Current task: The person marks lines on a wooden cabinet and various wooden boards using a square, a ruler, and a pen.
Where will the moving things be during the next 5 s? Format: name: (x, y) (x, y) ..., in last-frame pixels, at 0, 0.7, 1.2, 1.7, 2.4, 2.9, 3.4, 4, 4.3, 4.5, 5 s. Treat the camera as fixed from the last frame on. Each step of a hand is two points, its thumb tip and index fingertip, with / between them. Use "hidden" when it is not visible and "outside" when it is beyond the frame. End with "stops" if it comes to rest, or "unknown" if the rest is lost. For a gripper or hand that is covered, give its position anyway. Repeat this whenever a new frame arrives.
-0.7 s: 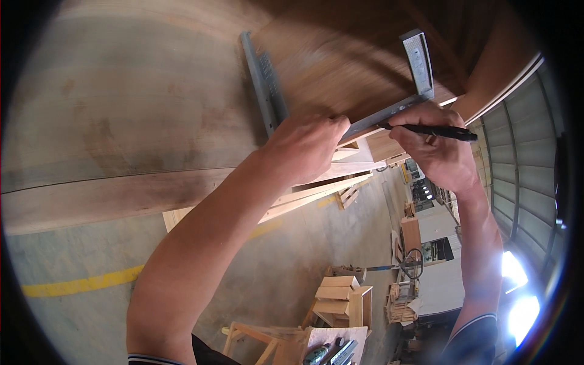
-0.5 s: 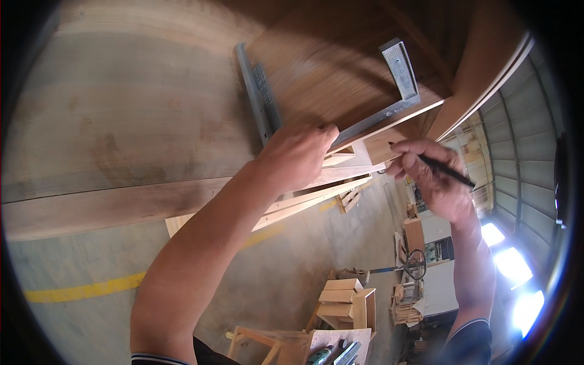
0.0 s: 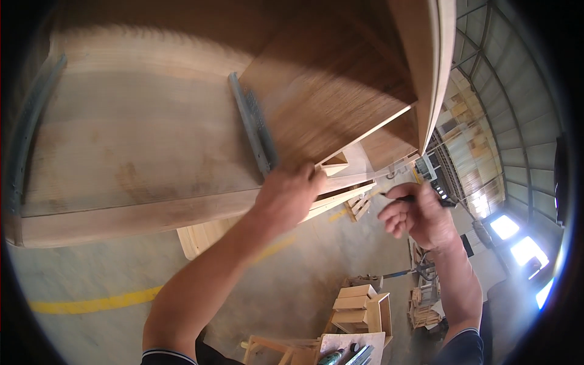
metal try square: (388, 171) (320, 151) (315, 142) (315, 122) (315, 120) (316, 122) (314, 117) hidden hidden hidden hidden
black pen: (420, 200) (373, 211) (357, 182) (361, 179) (363, 181) (340, 216) (321, 218) hidden hidden hidden hidden
left hand: (302, 186)/(310, 182) (333, 247)/(329, 208) (333, 201)/(335, 179) (314, 183)/(320, 163) (313, 183)/(322, 157) (321, 190)/(322, 163) (325, 190)/(325, 162) (314, 185)/(321, 168) (302, 188)/(309, 172) (303, 194)/(309, 180) (304, 195)/(308, 184)
right hand: (422, 182)/(391, 198) (353, 200)/(365, 200) (341, 164)/(351, 170) (338, 162)/(351, 165) (341, 164)/(353, 166) (320, 201)/(327, 183) (299, 219)/(304, 194) (293, 135)/(293, 120) (273, 102)/(273, 87) (281, 102)/(281, 90) (296, 108)/(296, 98)

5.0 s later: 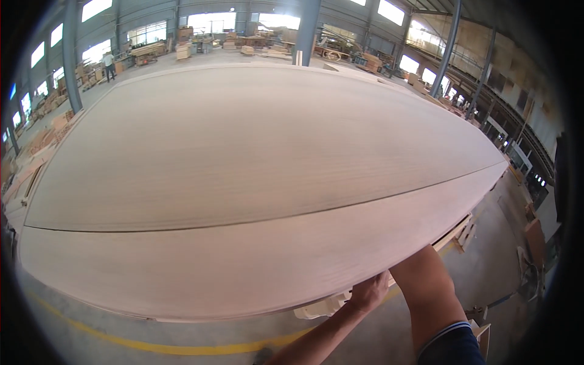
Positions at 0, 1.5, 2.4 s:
metal try square: hidden (385, 350) (452, 334)
black pen: hidden (419, 358) (465, 340)
left hand: (385, 271)/(387, 262) outside (455, 326)/(460, 325)
right hand: (368, 197)/(367, 186) (414, 348)/(406, 347) (466, 330)/(457, 333)

